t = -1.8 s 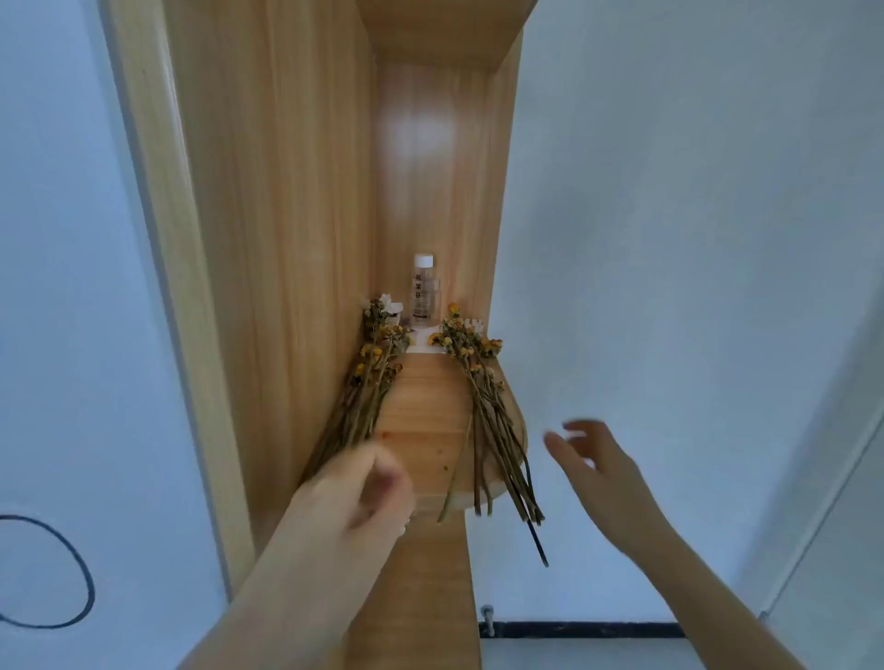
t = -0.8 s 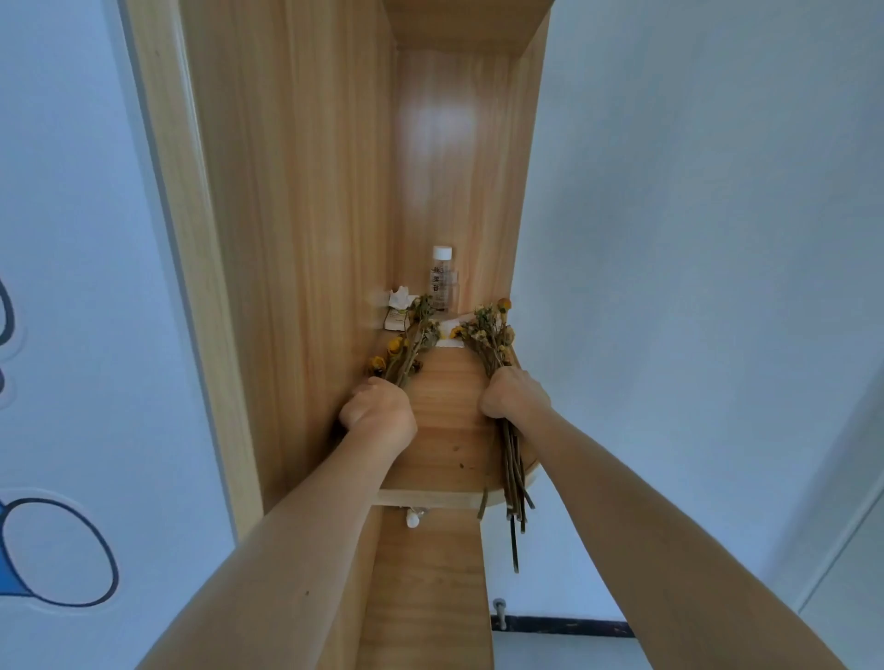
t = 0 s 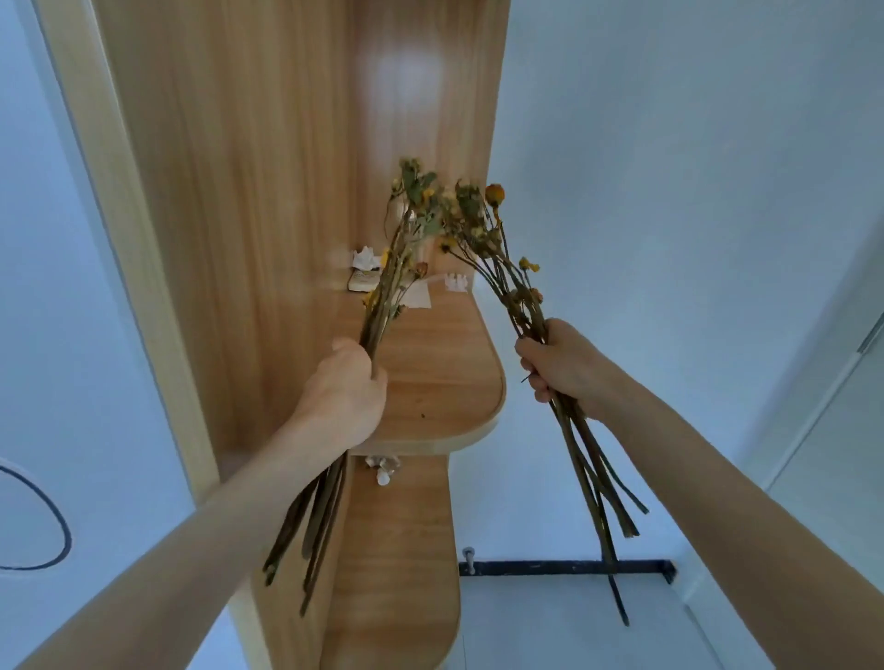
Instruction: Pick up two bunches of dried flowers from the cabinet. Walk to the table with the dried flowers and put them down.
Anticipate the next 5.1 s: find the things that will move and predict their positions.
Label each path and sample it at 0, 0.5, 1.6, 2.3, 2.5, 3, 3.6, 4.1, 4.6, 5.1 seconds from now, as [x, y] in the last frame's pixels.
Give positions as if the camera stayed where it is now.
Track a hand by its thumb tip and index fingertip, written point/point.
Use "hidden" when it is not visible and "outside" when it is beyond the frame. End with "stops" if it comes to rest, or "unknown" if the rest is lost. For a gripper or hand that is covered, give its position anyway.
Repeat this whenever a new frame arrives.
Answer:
bunch of dried yellow roses: [362, 362] [319, 582] outside outside outside hidden hidden hidden hidden hidden
bunch of dried orange roses: [544, 359] outside outside hidden hidden hidden hidden hidden hidden hidden
left hand: [374, 356]/[362, 364] outside outside outside outside unknown
right hand: [517, 346]/[525, 350] outside outside unknown

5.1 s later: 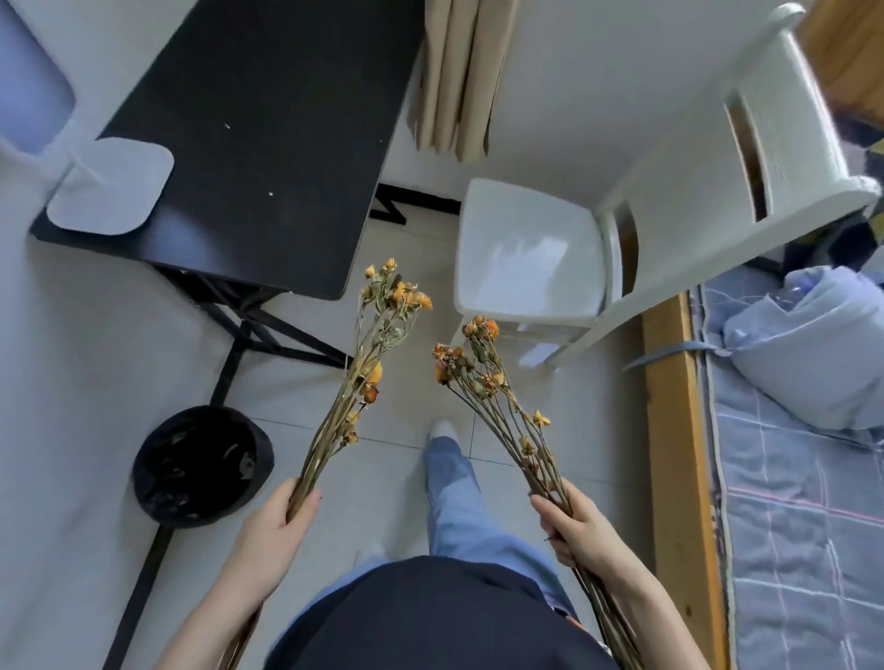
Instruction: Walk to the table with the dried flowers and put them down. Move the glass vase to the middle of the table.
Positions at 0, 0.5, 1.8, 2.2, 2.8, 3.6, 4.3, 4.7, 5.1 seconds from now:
bunch of dried yellow roses: [327, 435] [373, 249] [275, 76] [289, 13] [314, 25] [331, 42] stops
bunch of dried orange roses: [536, 463] [560, 256] [395, 20] outside [327, 27] [313, 19] stops
left hand: [319, 491]/[317, 508] [380, 285]/[378, 310] [304, 84]/[312, 95] [302, 1]/[315, 14] [324, 7]/[325, 39] outside outside outside outside
right hand: [532, 503]/[542, 512] [559, 269]/[569, 273] [404, 11]/[403, 15] outside [323, 11]/[319, 18] outside outside outside outside

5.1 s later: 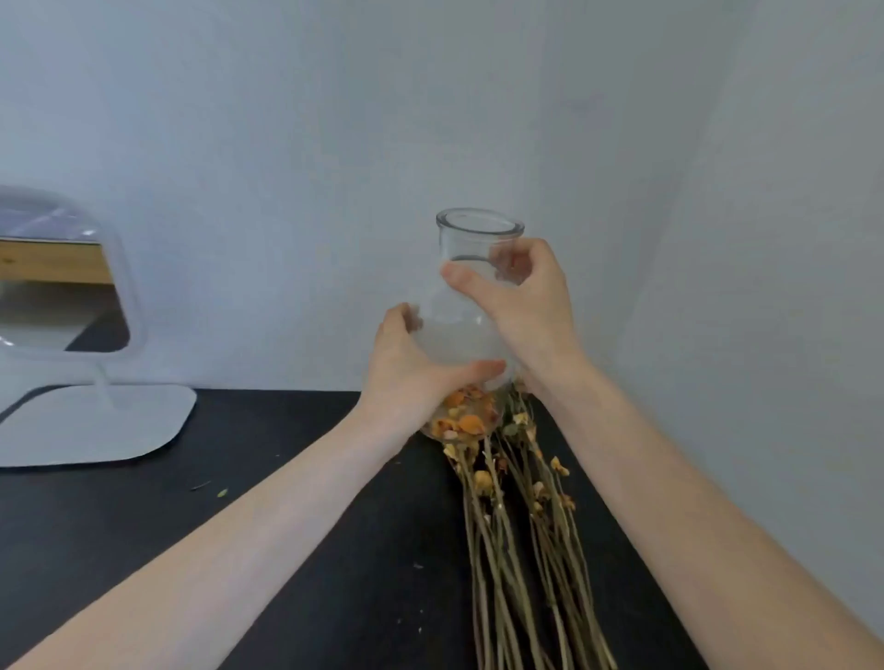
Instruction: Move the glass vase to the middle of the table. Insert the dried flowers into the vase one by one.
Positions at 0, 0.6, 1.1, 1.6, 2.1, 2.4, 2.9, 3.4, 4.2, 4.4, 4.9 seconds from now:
clear glass vase with petals: [467, 327] [244, 515] [242, 529] [245, 521] [257, 512] stops
branched dried rose stem with several buds: hidden hidden hidden hidden hidden hidden hidden hidden [493, 450] [498, 434] [515, 436]
leafy dried rose stem: hidden hidden hidden hidden hidden hidden hidden hidden [570, 446] [574, 446] [578, 470]
left hand: [504, 364]/[421, 304] [291, 572]/[238, 467] [284, 582]/[238, 479] [286, 572]/[235, 475] outside/[170, 612] [450, 596]/[457, 604] [476, 477]/[462, 494] [479, 480]/[461, 497] [504, 446]/[495, 466] [511, 431]/[503, 441] [525, 425]/[516, 429]
right hand: [443, 265]/[488, 246] [196, 448]/[291, 393] [186, 471]/[285, 408] [201, 466]/[290, 409] [354, 438]/[388, 407] [541, 470]/[539, 468] [496, 493]/[505, 514] [498, 486]/[504, 519] [561, 407]/[553, 430] [563, 405]/[555, 428] [570, 434]/[563, 455]

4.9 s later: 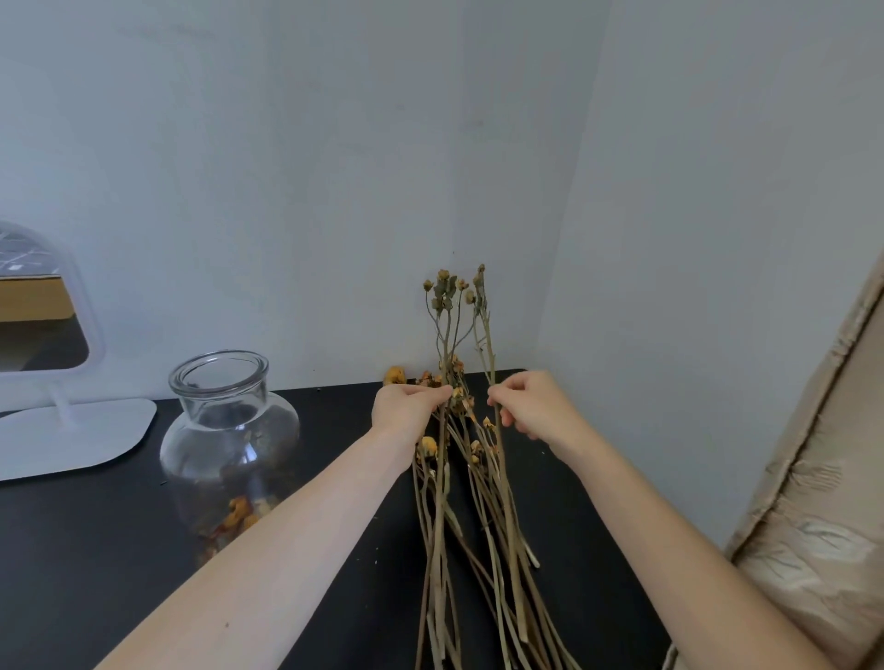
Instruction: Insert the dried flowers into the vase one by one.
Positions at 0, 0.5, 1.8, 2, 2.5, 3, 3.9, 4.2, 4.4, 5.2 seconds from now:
branched dried rose stem with several buds: [445, 394] [408, 424] [417, 403] [400, 340] [31, 37] [8, 24] [178, 316] [190, 316] stops
thin dark stem with one small flower: hidden hidden [490, 401] [494, 369] [397, 278] [388, 275] [427, 150] [405, 154] [339, 193] [274, 308]
left hand: [452, 384]/[445, 388] [414, 406]/[409, 416] [425, 373]/[428, 385] [406, 294]/[412, 306] outside/[34, 18] outside/[32, 22] [189, 324]/[186, 333] [221, 411]/[217, 362] [244, 424]/[239, 375] [287, 408]/[229, 368]
right hand: [489, 387]/[484, 404] [487, 388]/[484, 411] [497, 309]/[486, 320] [525, 268]/[511, 274] [445, 184]/[427, 192] [435, 181]/[416, 188] [481, 127]/[458, 132] [443, 140]/[415, 146] [369, 181]/[341, 193] [283, 282]/[274, 300]

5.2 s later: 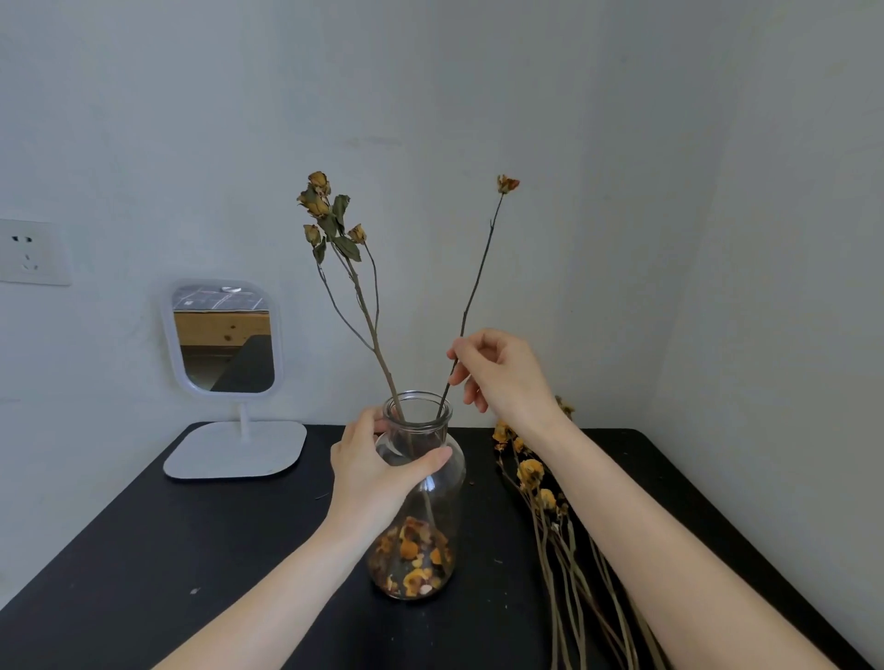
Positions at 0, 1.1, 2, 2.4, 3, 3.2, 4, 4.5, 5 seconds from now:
dried stem with large ochre rose: hidden [538, 538] [536, 510] [500, 452] [275, 136] [304, 141] [462, 375] stops
leafy dried rose stem: hidden hidden [628, 456] [634, 425] [573, 405] [572, 405] [564, 400] [651, 261] [660, 228]
left hand: [450, 446]/[400, 407] [545, 511]/[540, 533] [557, 455]/[555, 473] [524, 428]/[530, 450] [284, 147]/[319, 166] [320, 170]/[350, 188] [413, 371]/[414, 377] [447, 444]/[428, 408] [476, 439]/[424, 416]
right hand: [457, 339]/[447, 353] [581, 509]/[594, 520] [619, 427]/[611, 438] [630, 400]/[618, 405] [565, 382]/[555, 383] [567, 383]/[556, 385] [557, 382]/[547, 383] [616, 284]/[600, 290] [614, 255]/[596, 264]

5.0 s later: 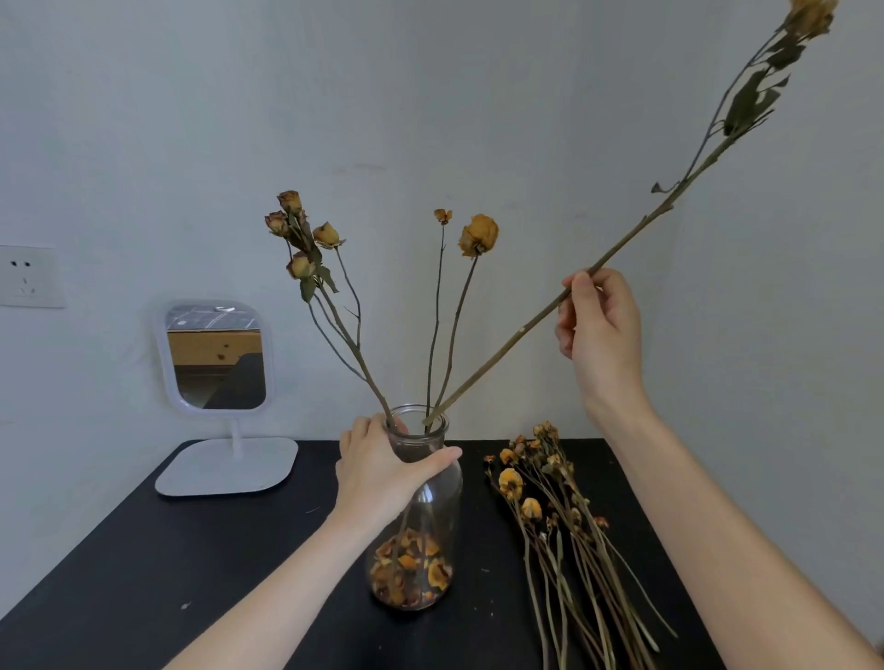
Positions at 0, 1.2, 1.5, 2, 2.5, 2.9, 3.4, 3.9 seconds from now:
leafy dried rose stem: [615, 249] [466, 381] [463, 390] stops
dried stem with large yellow rose: [530, 580] [530, 580] [530, 580] [538, 596] [516, 587] [520, 565] [538, 546] [418, 319]
thin dried stem with tiny bud: hidden hidden hidden [595, 531] [602, 521] [621, 480] [622, 454] [591, 433]
left hand: [458, 449]/[410, 428] [446, 472]/[408, 422] [453, 537]/[434, 519] [535, 550]/[519, 560] [516, 529]/[516, 545] [529, 507]/[529, 521] [540, 532]/[537, 557] [427, 353]/[428, 363]
right hand: [578, 273]/[561, 281] [463, 378]/[469, 361] [540, 434]/[541, 431] [585, 520]/[594, 521] [594, 505]/[597, 513] [618, 440]/[617, 444] [625, 415]/[621, 415] [591, 409]/[584, 407]

